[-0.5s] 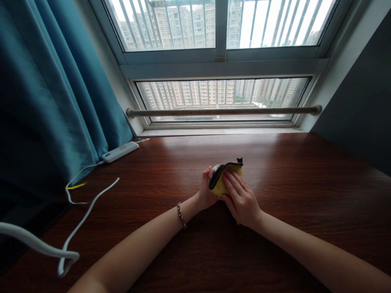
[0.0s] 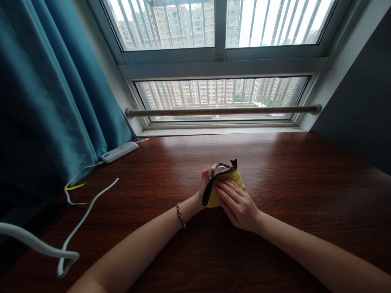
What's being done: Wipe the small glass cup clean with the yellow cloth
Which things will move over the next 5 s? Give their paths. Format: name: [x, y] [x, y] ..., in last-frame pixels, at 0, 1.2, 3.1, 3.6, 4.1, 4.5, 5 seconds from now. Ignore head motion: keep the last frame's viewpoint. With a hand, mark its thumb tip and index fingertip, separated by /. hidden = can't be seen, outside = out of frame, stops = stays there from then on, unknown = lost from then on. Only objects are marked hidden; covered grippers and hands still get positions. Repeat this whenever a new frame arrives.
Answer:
small glass cup: [218, 171] [217, 170] [219, 173] [227, 185] [216, 175] [209, 170] [209, 170]
yellow cloth with black trim: [222, 184] [223, 186] [227, 184] [239, 196] [252, 193] [237, 201] [238, 200]
left hand: [210, 166]/[228, 174] [207, 166]/[229, 173] [217, 170]/[231, 174] [221, 175]/[231, 183] [204, 166]/[223, 177] [197, 165]/[215, 174] [197, 165]/[214, 174]
right hand: [223, 204]/[214, 189] [226, 207]/[219, 186] [219, 202]/[229, 173] [249, 165]/[244, 165] [285, 169]/[283, 171] [240, 225]/[227, 218] [233, 222]/[226, 206]

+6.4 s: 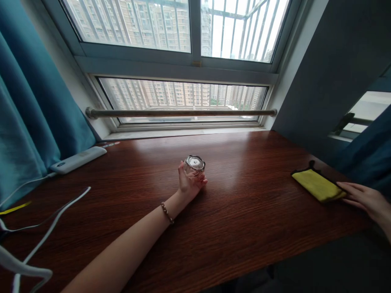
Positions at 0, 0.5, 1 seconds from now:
small glass cup: [194, 167] [199, 170] [208, 173]
yellow cloth with black trim: [318, 185] [324, 185] [333, 187]
left hand: [182, 162]/[200, 168] [187, 165]/[203, 173] [208, 174]/[210, 171]
right hand: [338, 184]/[337, 184] [339, 179]/[340, 181] [283, 178]/[281, 168]

